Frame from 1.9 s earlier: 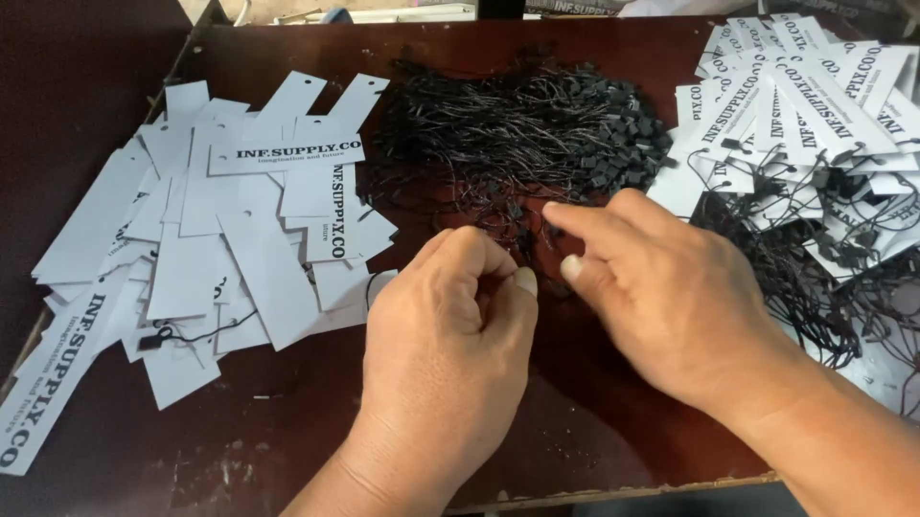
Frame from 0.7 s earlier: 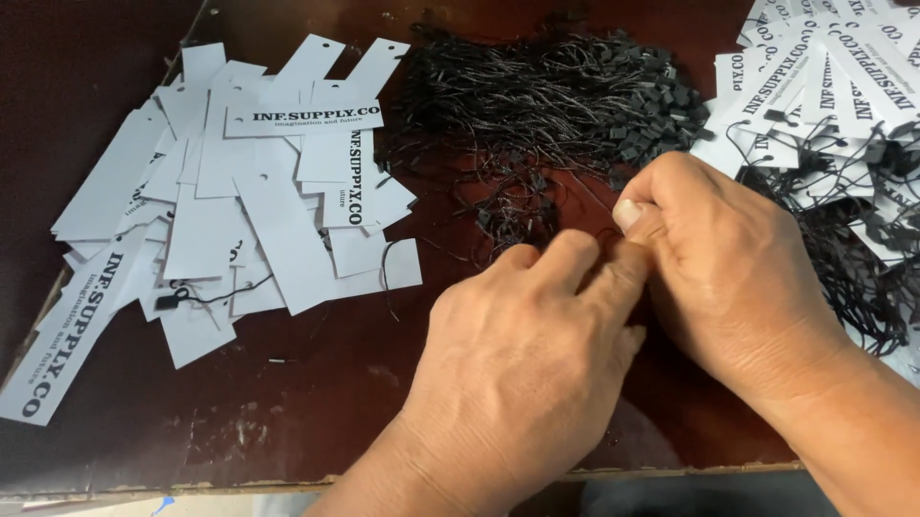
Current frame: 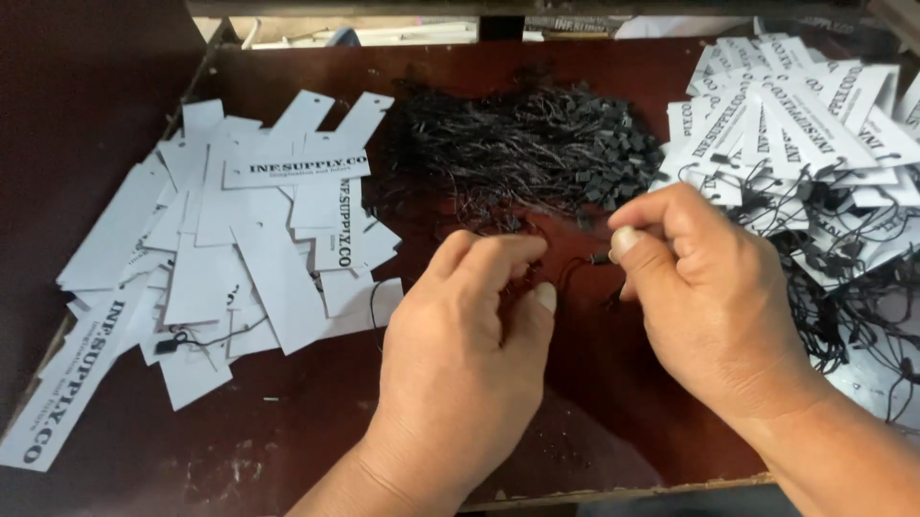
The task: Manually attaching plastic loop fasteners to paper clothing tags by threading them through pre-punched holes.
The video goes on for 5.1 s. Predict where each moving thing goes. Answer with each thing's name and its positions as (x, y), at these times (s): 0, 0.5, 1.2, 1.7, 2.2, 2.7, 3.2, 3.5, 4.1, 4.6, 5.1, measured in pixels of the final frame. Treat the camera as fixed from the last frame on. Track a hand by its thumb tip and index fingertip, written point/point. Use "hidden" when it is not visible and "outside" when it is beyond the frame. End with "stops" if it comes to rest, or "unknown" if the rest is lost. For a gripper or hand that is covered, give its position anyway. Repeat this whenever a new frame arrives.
white paper clothing tag: (296, 164) (296, 164) (296, 164) (296, 164) (296, 164) (296, 164) (296, 164) (296, 164) (301, 163) (285, 110) (521, 236)
black string loop fastener: (592, 261) (610, 251) (650, 229) (601, 250) (570, 262) (585, 260) (569, 276) (569, 279) (571, 275) (569, 272) (593, 266)
left hand: (535, 292)/(539, 253) (577, 267)/(623, 226) (511, 212)/(531, 206) (601, 283)/(612, 249) (546, 263)/(559, 202) (556, 272)/(571, 208) (271, 185)/(210, 179) (259, 176)/(193, 171) (241, 183)/(259, 131) (228, 150)/(246, 141) (433, 229)/(469, 180)
right hand: (628, 238)/(616, 237) (616, 247)/(600, 255) (688, 212)/(676, 191) (608, 280)/(591, 288) (576, 290)/(574, 282) (585, 284)/(589, 292) (597, 266)/(604, 287) (594, 267)/(599, 289) (597, 265)/(602, 289) (601, 262)/(603, 283) (604, 267)/(601, 275)

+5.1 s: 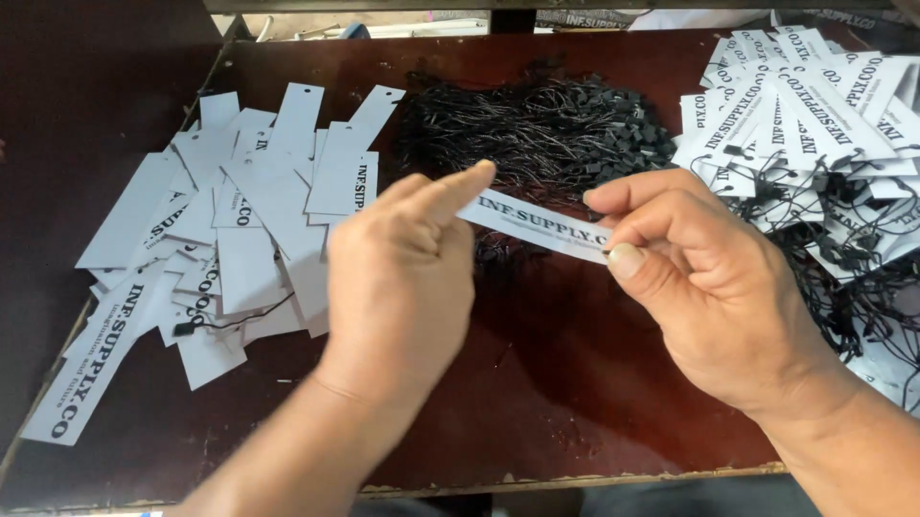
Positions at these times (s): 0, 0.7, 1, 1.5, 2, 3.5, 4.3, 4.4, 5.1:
white paper clothing tag: (532, 223) (590, 263) (602, 330) (607, 338) (599, 354) (610, 371) (878, 112) (894, 108) (900, 105)
black string loop fastener: (604, 253) (599, 261) (611, 243) (607, 245) hidden hidden (687, 224) (704, 217) (797, 180)
left hand: (445, 216)/(482, 168) (557, 193)/(559, 174) (604, 251)/(619, 244) (602, 263)/(618, 259) (591, 263)/(601, 279) (572, 254)/(566, 285) (520, 244)/(538, 271) (515, 245)/(536, 270) (601, 295)/(596, 320)
right hand: (615, 254)/(612, 262) (607, 254)/(613, 276) (624, 248)/(622, 259) (621, 253)/(621, 252) (610, 258)/(609, 267) (605, 270)/(580, 247) (828, 160)/(830, 162) (853, 154)/(860, 150) unknown

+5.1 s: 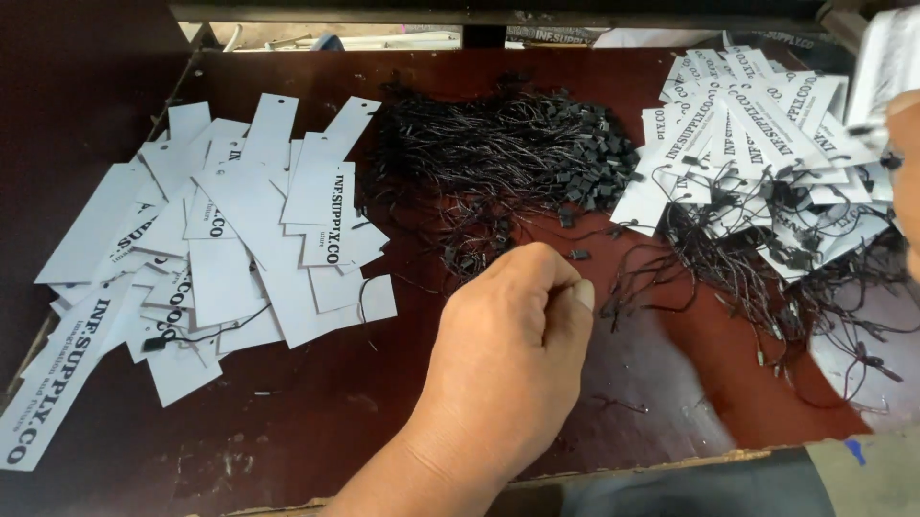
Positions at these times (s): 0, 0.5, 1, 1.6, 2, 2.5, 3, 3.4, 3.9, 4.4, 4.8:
black string loop fastener: (747, 181) (818, 151) (818, 151) (818, 151) (818, 151) hidden hidden hidden hidden hidden hidden
black string loop fastener: hidden hidden (554, 244) (545, 215) hidden hidden hidden (547, 236) (560, 235) (563, 236) (586, 230)
left hand: (573, 291)/(569, 315) (424, 202)/(445, 199) (433, 214)/(442, 228) (438, 219)/(448, 233) (486, 236)/(471, 231) (472, 233)/(469, 235) (474, 235)/(472, 233) (477, 241)/(473, 236) (485, 255)/(477, 243) (513, 242)/(517, 208) (558, 281)/(568, 200)

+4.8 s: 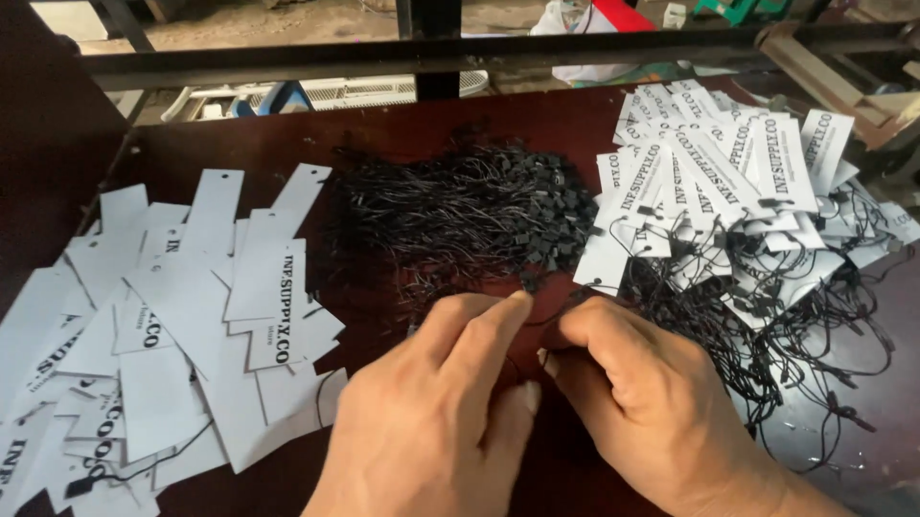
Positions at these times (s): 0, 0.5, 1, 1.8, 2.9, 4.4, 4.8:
black string loop fastener: (546, 319) (550, 329) (598, 300) (552, 313) (519, 335) (521, 330) (523, 349)
left hand: (521, 384)/(524, 297) (533, 354)/(536, 350) (432, 317)/(436, 320) (391, 312)/(406, 346) (487, 324)/(501, 329) (505, 336)/(528, 264) (336, 260)/(295, 240)
right hand: (567, 351)/(554, 347) (581, 337)/(576, 327) (636, 280)/(639, 271) (588, 312)/(581, 304) (535, 348)/(526, 343) (544, 352)/(525, 340) (541, 330)/(546, 340)

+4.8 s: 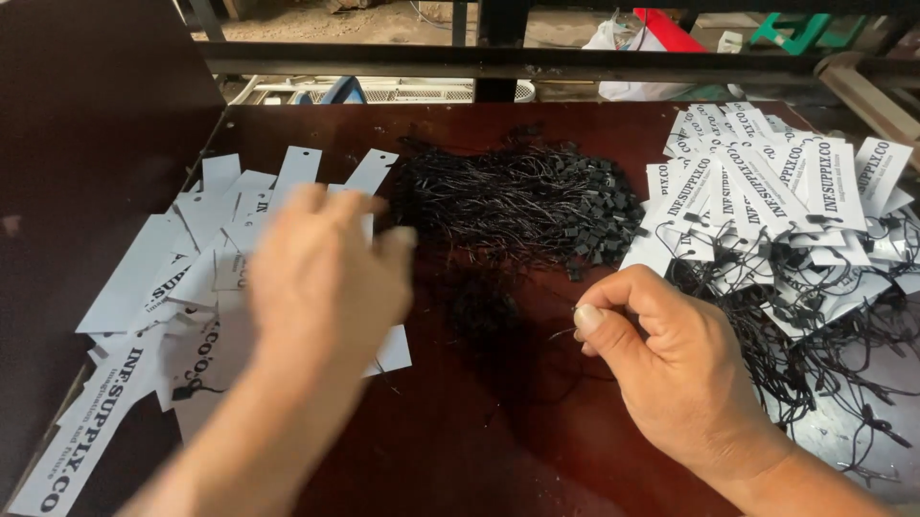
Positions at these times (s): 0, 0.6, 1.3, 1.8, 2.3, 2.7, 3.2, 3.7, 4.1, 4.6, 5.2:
white paper clothing tag: (322, 223) (313, 214) (289, 200) (295, 210) (307, 217) (379, 249) (384, 259) (406, 265) (421, 275) (542, 305) (567, 314)
black string loop fastener: (566, 330) (569, 335) (570, 332) (570, 330) (571, 329) (569, 327) (562, 327) (560, 329) (559, 326) (584, 281) (585, 282)
left hand: (403, 234)/(367, 214) (331, 239)/(270, 243) (280, 231)/(286, 241) (242, 271)/(268, 240) (241, 264)/(272, 241) (352, 294)/(365, 230) (376, 289)/(366, 289) (390, 298)/(417, 244) (399, 306)/(422, 240) (514, 333)/(558, 269) (561, 342)/(585, 287)
right hand: (586, 314)/(588, 324) (593, 311)/(591, 326) (595, 309)/(593, 321) (595, 308)/(594, 321) (598, 306)/(597, 319) (596, 308)/(595, 317) (581, 302)/(586, 317) (577, 305)/(581, 327) (578, 309)/(584, 323) (591, 290)/(594, 300) (593, 293)/(597, 302)

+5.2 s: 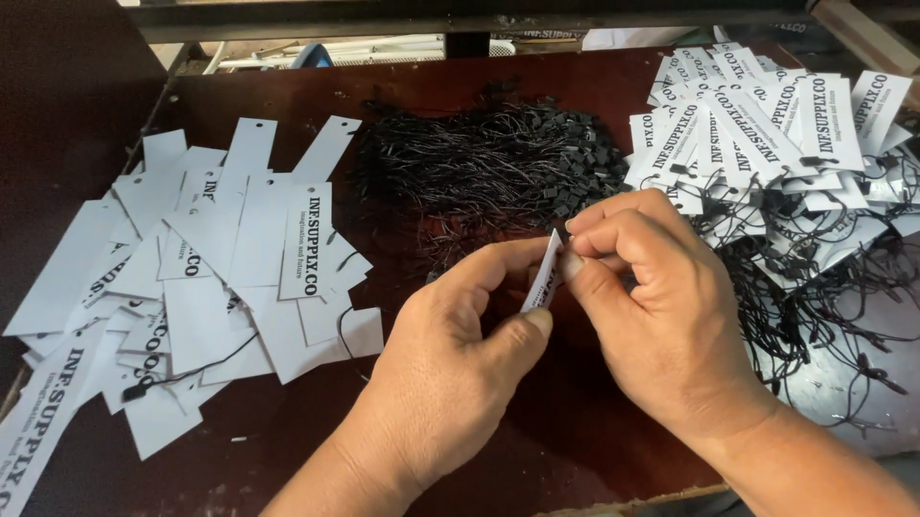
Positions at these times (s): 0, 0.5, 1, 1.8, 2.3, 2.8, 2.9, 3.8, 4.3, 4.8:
white paper clothing tag: (542, 283) (605, 378) (642, 354) (701, 197) (766, 170) (776, 138) (778, 133) (789, 150) (757, 151) (757, 151)
black string loop fastener: (563, 247) hidden hidden (534, 250) (563, 250) (589, 247) (646, 210) (690, 205) (671, 184) (671, 184)
left hand: (537, 314)/(563, 252) (528, 294)/(538, 295) (525, 295)/(519, 317) (434, 237)/(427, 253) (418, 242)/(414, 267) (471, 284)/(479, 277) (466, 283)/(473, 262) (457, 282)/(463, 276) (391, 247)/(380, 224) (408, 253)/(408, 241)
right hand: (572, 258)/(577, 268) (555, 277)/(551, 290) (554, 304)/(550, 309) (584, 259)/(571, 264) (706, 190)/(704, 225) (717, 200)/(721, 223) (717, 196)/(713, 217) (818, 154)/(838, 131) (543, 297)/(530, 272) (522, 292)/(497, 268)

